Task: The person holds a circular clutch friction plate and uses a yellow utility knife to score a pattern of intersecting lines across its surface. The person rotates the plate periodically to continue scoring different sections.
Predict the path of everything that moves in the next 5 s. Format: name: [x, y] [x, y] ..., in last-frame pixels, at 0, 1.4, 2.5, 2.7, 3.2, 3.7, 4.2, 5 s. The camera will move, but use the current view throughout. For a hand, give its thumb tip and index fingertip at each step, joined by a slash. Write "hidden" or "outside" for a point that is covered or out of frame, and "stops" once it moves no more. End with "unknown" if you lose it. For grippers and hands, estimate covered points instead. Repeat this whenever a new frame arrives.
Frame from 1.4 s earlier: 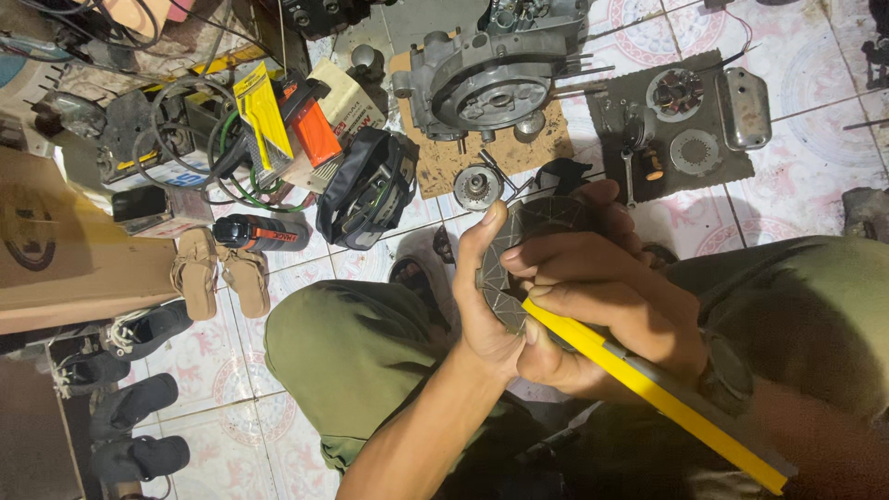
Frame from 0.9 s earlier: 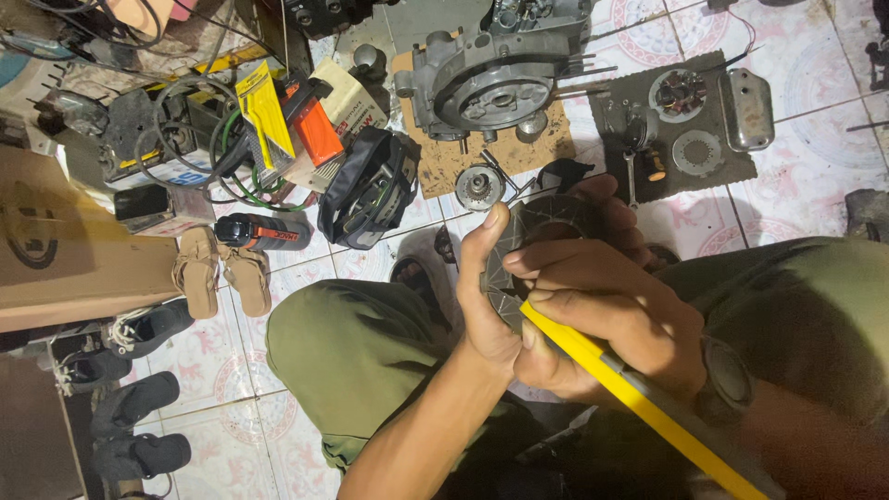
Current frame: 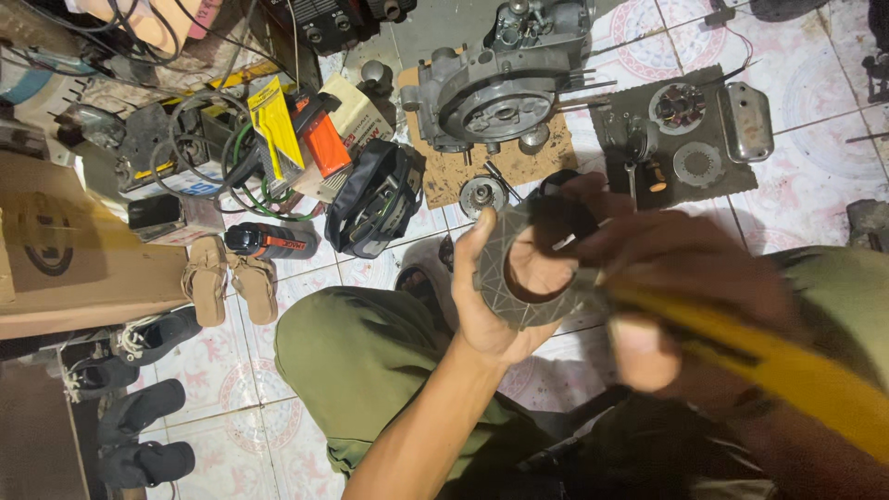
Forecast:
dark ring-shaped clutch friction plate: [536, 262] [569, 232] [555, 259] [556, 269] [555, 267] [528, 251] [511, 241] [516, 243]
yellow utility knife: [743, 354] [748, 253] [729, 263] [722, 267] [727, 274] [718, 358] [650, 374] [638, 378]
left hand: [487, 218]/[583, 206] [470, 248]/[551, 233] [475, 245]/[555, 251] [480, 239]/[591, 275] [480, 236]/[596, 265] [455, 228]/[554, 192] [422, 220]/[553, 169] [434, 227]/[528, 177]
right hand: [637, 342]/[611, 298] [619, 205]/[650, 166] [596, 228]/[618, 181] [596, 229]/[612, 189] [642, 219]/[646, 178] [602, 328]/[608, 288] [549, 336]/[561, 307] [538, 323]/[548, 303]

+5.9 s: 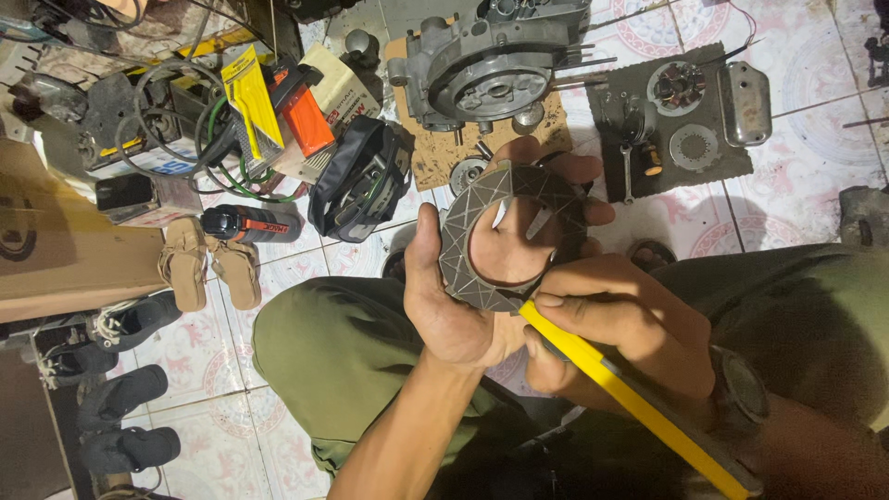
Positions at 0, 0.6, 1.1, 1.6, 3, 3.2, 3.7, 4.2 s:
dark ring-shaped clutch friction plate: [513, 237] [510, 248] [512, 249] [508, 262] [513, 265] [515, 263] [513, 256] [512, 252]
yellow utility knife: [635, 396] [594, 415] [593, 412] [572, 419] [577, 422] [579, 422] [595, 418] [611, 415]
left hand: [426, 217]/[530, 162] [420, 238]/[517, 185] [423, 237]/[513, 186] [418, 261]/[532, 212] [421, 263]/[534, 214] [422, 260]/[541, 216] [430, 246]/[535, 192] [430, 238]/[536, 181]
right hand: [534, 347]/[550, 303] [538, 376]/[544, 339] [523, 357]/[538, 335] [510, 380]/[530, 352] [515, 389]/[547, 369] [517, 390]/[547, 366] [524, 376]/[552, 349] [529, 371]/[550, 337]

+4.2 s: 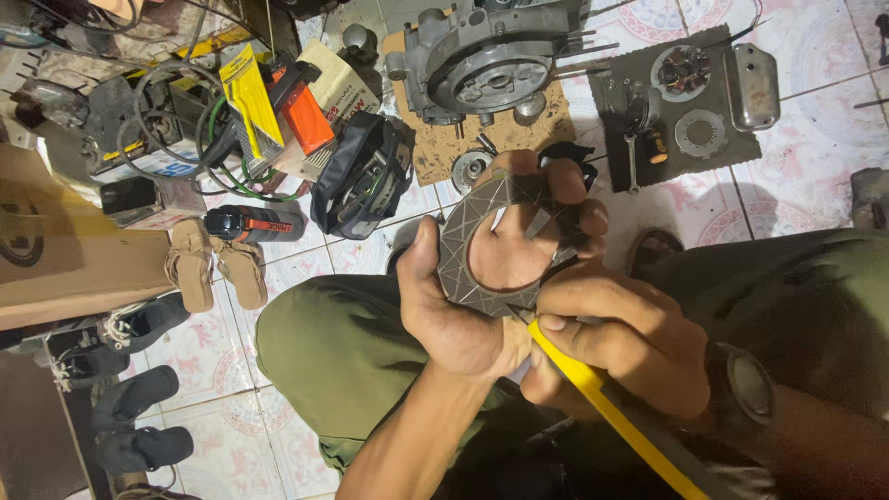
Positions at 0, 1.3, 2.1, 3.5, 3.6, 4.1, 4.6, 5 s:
yellow utility knife: [615, 408] [633, 408] [634, 403] [633, 406] [633, 404] [646, 401] [637, 405] [642, 409]
right hand: [531, 365]/[551, 331] [522, 356]/[554, 329] [535, 324]/[538, 337] [530, 354]/[535, 315] [534, 350]/[547, 334] [551, 315]/[541, 304] [534, 341]/[525, 312] [533, 339]/[538, 323]

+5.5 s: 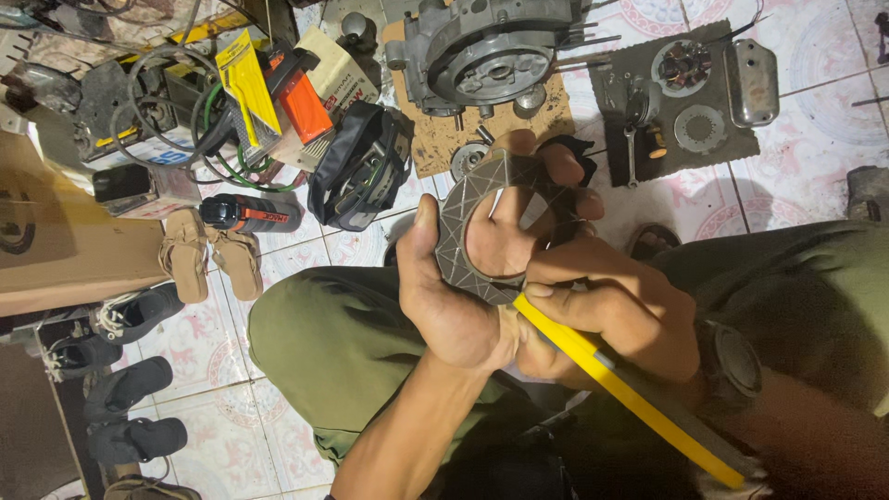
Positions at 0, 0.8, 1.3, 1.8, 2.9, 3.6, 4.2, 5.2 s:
yellow utility knife: [632, 386] [635, 389] [636, 396] [632, 396] [635, 395] [637, 395] [639, 393] [673, 359]
left hand: [424, 208]/[535, 148] [426, 208]/[529, 141] [421, 213]/[521, 157] [421, 211]/[518, 157] [421, 213]/[530, 156] [420, 215]/[525, 151] [424, 217]/[525, 157] [433, 207]/[521, 151]
right hand: [536, 297]/[539, 288] [541, 312]/[522, 298] [537, 304]/[534, 297] [536, 309]/[520, 301] [523, 340]/[532, 299] [527, 325]/[527, 304] [543, 305]/[531, 289] [539, 313]/[539, 278]

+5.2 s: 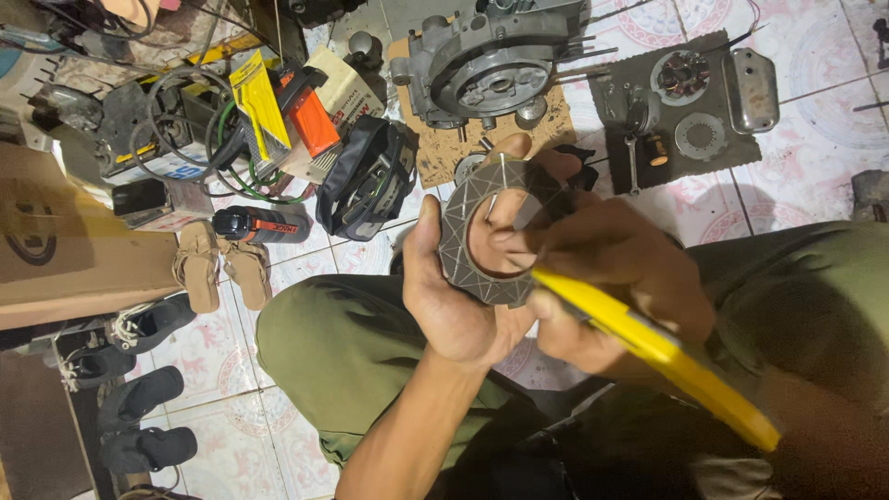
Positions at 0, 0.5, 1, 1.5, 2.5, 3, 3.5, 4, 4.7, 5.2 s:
yellow utility knife: [658, 350] [664, 357] [641, 377] [631, 378] [625, 379] [635, 379] [628, 381] [636, 393] [632, 385] [638, 384]
left hand: [431, 210]/[513, 157] [424, 200]/[505, 169] [418, 202]/[511, 144] [416, 205]/[513, 146] [418, 205]/[498, 175] [420, 212]/[492, 180] [423, 210]/[512, 151] [427, 212]/[525, 170] [424, 211]/[522, 155] [428, 210]/[524, 153]
right hand: [532, 309]/[531, 276] [527, 305]/[547, 281] [522, 336]/[525, 291] [522, 346]/[524, 294] [524, 334]/[521, 285] [532, 335]/[525, 285] [520, 345]/[523, 297] [546, 312]/[530, 294] [519, 344]/[526, 304] [526, 317]/[520, 300]

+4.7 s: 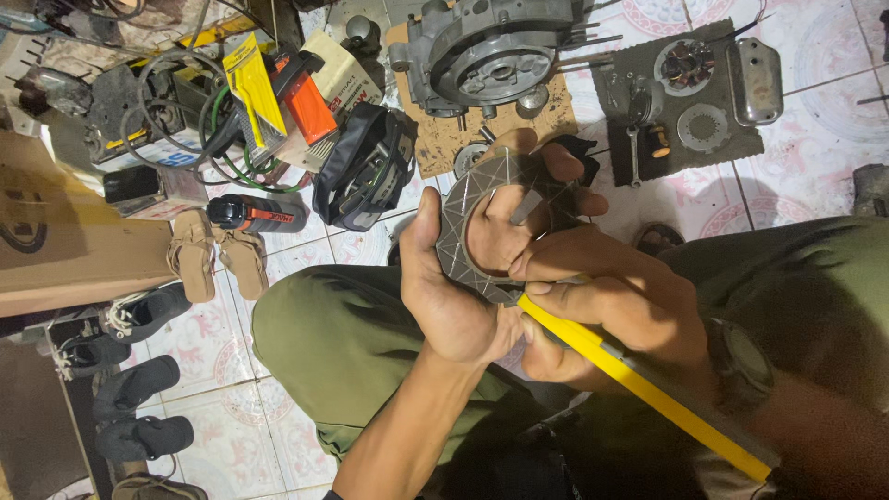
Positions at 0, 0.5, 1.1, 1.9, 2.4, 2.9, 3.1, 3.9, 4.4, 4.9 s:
yellow utility knife: [643, 383] [648, 382] [657, 378] [659, 377] [655, 381] [643, 388] [644, 387] [655, 395] stops
left hand: [428, 201]/[531, 144] [432, 200]/[533, 142] [437, 203]/[529, 160] [438, 204]/[549, 176] [436, 202]/[545, 148] [429, 204]/[520, 160] [433, 205]/[533, 169] [428, 204]/[527, 154] [425, 205]/[518, 154] [427, 202]/[532, 148]
right hand: [525, 340]/[534, 299] [533, 312]/[527, 294] [544, 285]/[542, 292] [536, 309]/[546, 298] [530, 326]/[540, 302] [526, 347]/[533, 300] [528, 340]/[529, 294] [531, 353]/[547, 313] [539, 326]/[534, 314] [534, 333]/[541, 311]

